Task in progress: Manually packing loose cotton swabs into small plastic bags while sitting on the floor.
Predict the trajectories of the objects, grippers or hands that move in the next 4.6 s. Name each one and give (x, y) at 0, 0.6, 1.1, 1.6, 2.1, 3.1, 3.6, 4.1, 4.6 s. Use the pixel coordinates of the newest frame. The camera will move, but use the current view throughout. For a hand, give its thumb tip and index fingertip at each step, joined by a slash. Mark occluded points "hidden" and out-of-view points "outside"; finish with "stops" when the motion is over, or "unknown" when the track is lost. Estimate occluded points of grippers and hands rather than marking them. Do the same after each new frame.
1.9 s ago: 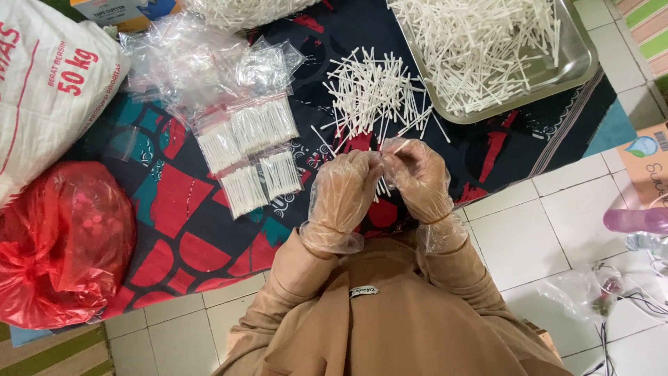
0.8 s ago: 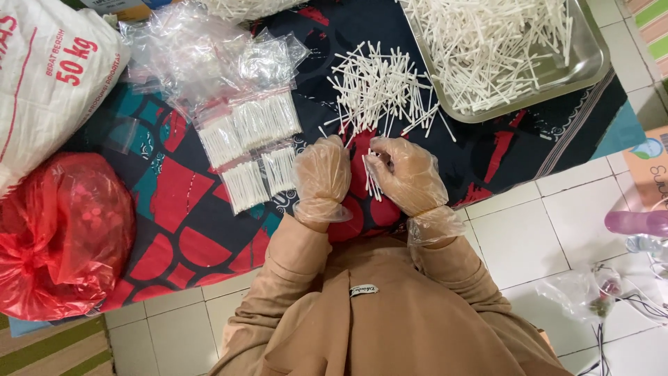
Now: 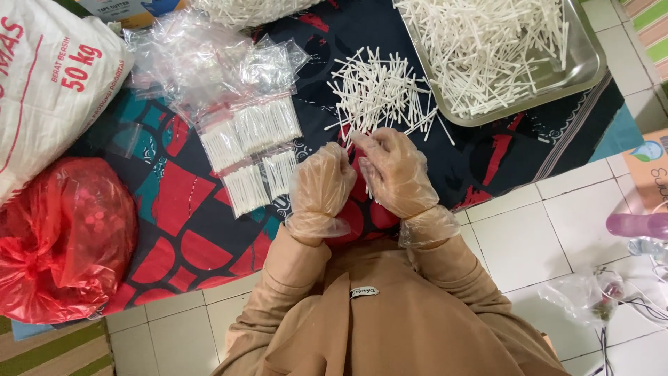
white cotton swab: hidden hidden hidden (382, 158) (375, 174) hidden hidden hidden hidden
left hand: (344, 158)/(339, 168) (352, 152)/(342, 143) (348, 154)/(342, 158) (374, 175)/(366, 177) (377, 179)/(372, 172) (364, 167)/(356, 164) (364, 174)/(359, 162) (370, 161)/(365, 147) (362, 171)/(355, 171)
right hand: (355, 149)/(360, 133) (411, 154)/(402, 140) (383, 177)/(382, 155) (381, 169)/(383, 150) (382, 186)/(383, 182) (383, 151)/(396, 154) (398, 150)/(408, 159) (396, 151)/(397, 156) (397, 151)/(402, 149)

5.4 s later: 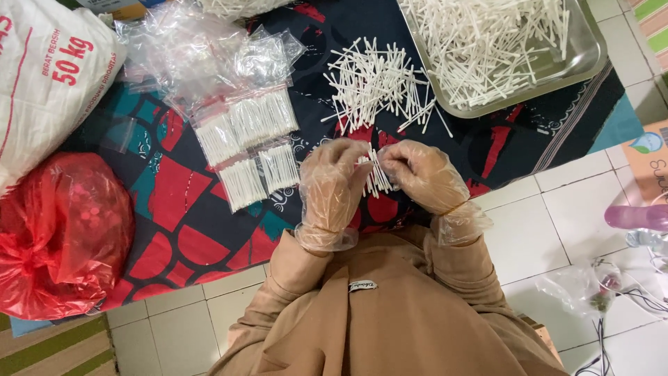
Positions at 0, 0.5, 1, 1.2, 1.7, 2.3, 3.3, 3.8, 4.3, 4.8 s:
left hand: (373, 161)/(368, 146) (354, 169)/(347, 173) (363, 168)/(355, 171) (367, 168)/(357, 169) (375, 132)/(365, 137) (381, 131)/(379, 136) (366, 174)/(356, 174) (366, 166)/(358, 166) (372, 158)/(364, 128) (357, 163)/(349, 166)
right hand: (387, 165)/(384, 164) (434, 136)/(434, 134) (399, 121)/(420, 122) (398, 126)/(404, 131) (402, 128)/(404, 134) (388, 149)/(385, 139) (394, 137)/(409, 137) (411, 143)/(414, 150) (418, 154)/(415, 152) (401, 138)/(402, 131)

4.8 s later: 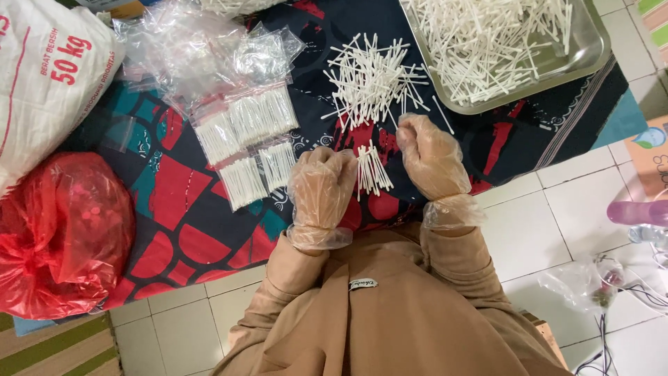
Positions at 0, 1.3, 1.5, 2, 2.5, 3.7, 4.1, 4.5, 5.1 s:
white cotton swab: hidden (370, 161) (386, 161) hidden hidden hidden hidden hidden hidden
white cotton swab: hidden hidden hidden hidden hidden hidden (359, 131) (374, 147) (364, 161)
left hand: (356, 162)/(348, 165) (374, 163)/(366, 151) (379, 170)/(375, 170) (373, 212)/(354, 167) (384, 201)/(359, 160) (324, 130)/(320, 139) (347, 146)/(349, 148) (366, 160)/(358, 156) (352, 148)/(358, 157)
right hand: (401, 137)/(402, 130) (392, 170)/(389, 163) (404, 152)/(406, 143) (365, 149)/(367, 144) (372, 151)/(363, 147) (368, 122)/(359, 115) (363, 143)/(359, 127) (378, 148)/(378, 141) (376, 158)/(373, 152)

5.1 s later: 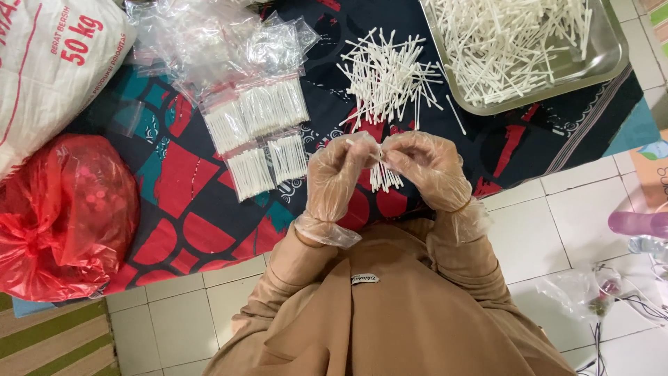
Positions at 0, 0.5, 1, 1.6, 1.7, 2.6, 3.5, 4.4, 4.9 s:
white cotton swab: hidden hidden hidden (397, 145) (391, 148) (379, 160) hidden hidden hidden
left hand: (367, 143)/(373, 153) (372, 153)/(356, 159) (355, 127)/(348, 133) (373, 158)/(380, 147) (373, 154)/(377, 149) (363, 147)/(363, 147) (364, 149)/(371, 139) (365, 153)/(368, 134) (298, 90)/(277, 80)
right hand: (389, 156)/(387, 149) (391, 136)/(393, 130) (382, 133)/(378, 123) (393, 147)/(399, 145) (389, 154)/(394, 148) (391, 165)/(379, 152) (400, 156)/(397, 144) (389, 176)/(393, 143) (320, 115)/(312, 89)

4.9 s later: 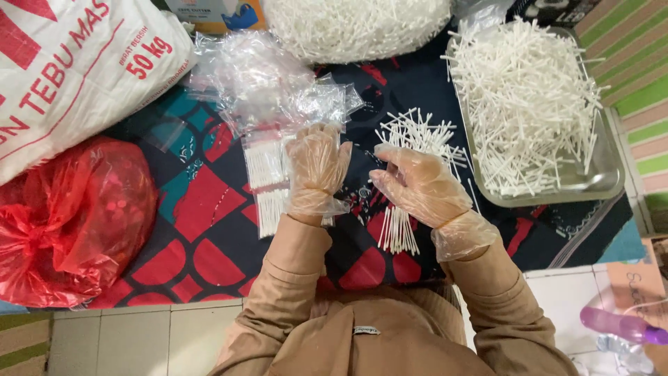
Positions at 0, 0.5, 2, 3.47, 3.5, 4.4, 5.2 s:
small clear zip bag: hidden (337, 114) (410, 174) (427, 243) (428, 243) (451, 261) (431, 267)
left hand: (353, 146)/(337, 133) (344, 150)/(329, 130) (432, 224)/(414, 134) (454, 263)/(458, 247) (452, 261)/(455, 249) (463, 261)/(465, 243) (443, 278)/(457, 253)
right hand: (377, 176)/(375, 153) (344, 125)/(352, 124) (438, 179)/(440, 174) (426, 258)/(432, 236) (430, 254)/(436, 234) (455, 285)/(458, 263) (417, 287)/(423, 272)

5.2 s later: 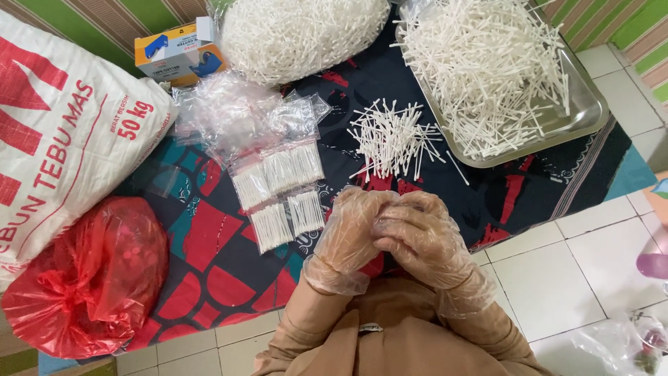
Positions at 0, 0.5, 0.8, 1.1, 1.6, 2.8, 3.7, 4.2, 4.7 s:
small bundle of aligned cotton swabs: (391, 218) (391, 218) (391, 218) (391, 218) (384, 217) (387, 219) (377, 223) stops
small clear zip bag: (382, 222) (381, 225) (378, 224) (353, 206) (358, 205) (362, 212) (371, 215) (360, 215) (362, 215)
left hand: (396, 229)/(400, 202) (405, 255)/(393, 209) (401, 232)/(399, 212) (388, 211)/(365, 188) (385, 203)/(363, 188) (391, 210)/(369, 188) (398, 214)/(380, 191) (389, 209)/(369, 193) (394, 209)/(374, 189)
right hand: (375, 244)/(376, 229) (370, 246)/(373, 235) (365, 236)/(374, 224) (411, 199)/(415, 195) (396, 202)/(402, 205) (397, 203)/(405, 201) (388, 207)/(386, 207) (388, 209)/(399, 207) (407, 200)/(406, 192)

